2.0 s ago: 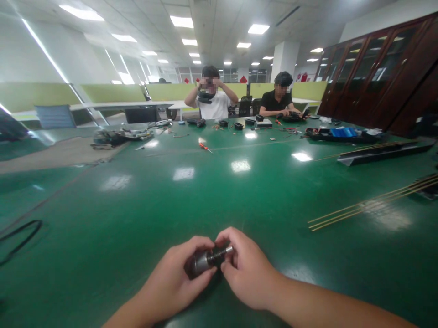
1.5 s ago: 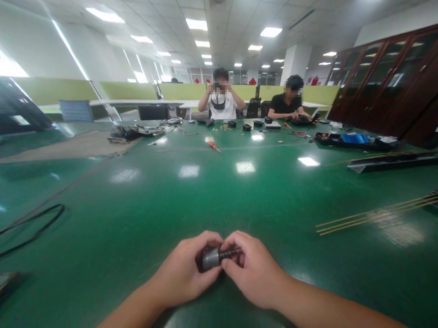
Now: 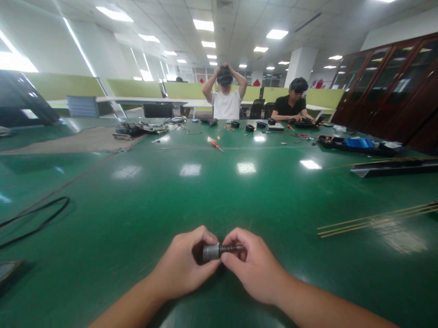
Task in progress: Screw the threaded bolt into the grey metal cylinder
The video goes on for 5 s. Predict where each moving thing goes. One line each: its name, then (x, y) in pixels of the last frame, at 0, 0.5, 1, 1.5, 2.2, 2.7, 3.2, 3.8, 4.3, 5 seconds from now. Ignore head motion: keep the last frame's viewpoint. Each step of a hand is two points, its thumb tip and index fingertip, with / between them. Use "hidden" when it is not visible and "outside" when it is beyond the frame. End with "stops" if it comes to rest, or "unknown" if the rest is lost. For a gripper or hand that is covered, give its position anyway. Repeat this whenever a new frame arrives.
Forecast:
left hand: (217, 259)/(214, 252) (217, 257)/(214, 250) (217, 257)/(214, 250) (217, 257)/(214, 250) (217, 255)/(213, 249) (217, 255)/(213, 248) (216, 255)/(213, 249) (217, 255)/(212, 248) (215, 254)/(211, 247) (214, 253)/(209, 244)
right hand: (226, 258)/(224, 254) (226, 257)/(225, 254) (225, 257)/(225, 254) (225, 256)/(225, 254) (226, 255)/(227, 254) (225, 255)/(227, 254) (225, 255)/(226, 254) (225, 254)/(227, 254) (227, 251)/(229, 252) (228, 247)/(231, 247)

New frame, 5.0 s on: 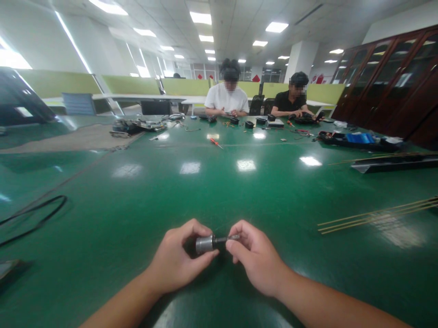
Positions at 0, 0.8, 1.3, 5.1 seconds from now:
grey metal cylinder with shaft: (207, 243) (203, 240) (202, 236) (153, 268)
small metal coil spring: (231, 239) (237, 233) (249, 224) hidden
left hand: (213, 250)/(208, 241) (210, 245)/(204, 236) (211, 240)/(197, 234) (180, 272)/(183, 252)
right hand: (227, 243)/(230, 243) (229, 234)/(233, 238) (252, 211)/(247, 234) (220, 293)/(212, 269)

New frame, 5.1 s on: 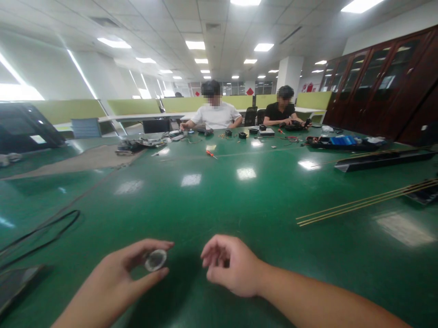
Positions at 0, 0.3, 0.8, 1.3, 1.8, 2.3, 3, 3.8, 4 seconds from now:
grey metal cylinder with shaft: (156, 260) (203, 241) (204, 245) (204, 247) (205, 247) (205, 247) (205, 247) (202, 244) (201, 243)
left hand: (178, 263)/(180, 248) (212, 247)/(214, 238) (212, 252)/(215, 240) (213, 254)/(218, 242) (213, 255)/(217, 244) (213, 256)/(215, 248) (213, 254)/(215, 244) (209, 252)/(211, 239) (209, 252)/(211, 239)
right hand: (211, 279)/(204, 259) (233, 249)/(222, 222) (222, 255)/(214, 239) (218, 252)/(211, 245) (218, 253)/(212, 247) (219, 252)/(213, 248) (218, 252)/(214, 248) (213, 247)/(215, 250) (214, 245)/(215, 251)

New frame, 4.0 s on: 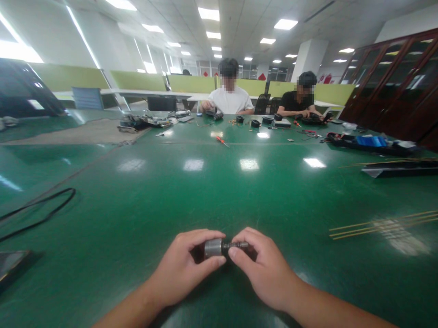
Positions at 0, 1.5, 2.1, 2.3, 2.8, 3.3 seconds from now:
left hand: (225, 259)/(227, 242) (219, 255)/(221, 240) (217, 253)/(220, 238) stops
right hand: (232, 252)/(232, 258) (232, 250)/(234, 260) (234, 247)/(237, 257) (234, 248)/(237, 256) (234, 245)/(238, 255) (236, 243)/(240, 256)

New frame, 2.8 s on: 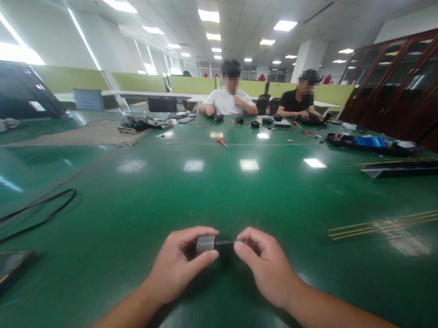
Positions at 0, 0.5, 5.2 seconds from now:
grey metal cylinder with shaft: (208, 243) (208, 244) (190, 261)
left hand: (216, 252)/(218, 238) (215, 252)/(217, 238) (216, 275)/(211, 245)
right hand: (234, 245)/(237, 255) (235, 243)/(239, 256) (228, 280)/(224, 255)

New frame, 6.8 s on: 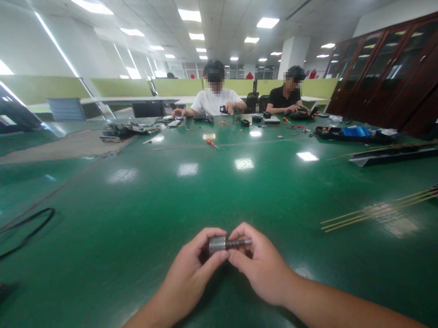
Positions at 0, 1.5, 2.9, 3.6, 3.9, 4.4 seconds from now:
right hand: (227, 255)/(229, 249) (231, 250)/(233, 252) (232, 248)/(234, 250) (233, 247)/(235, 251) stops

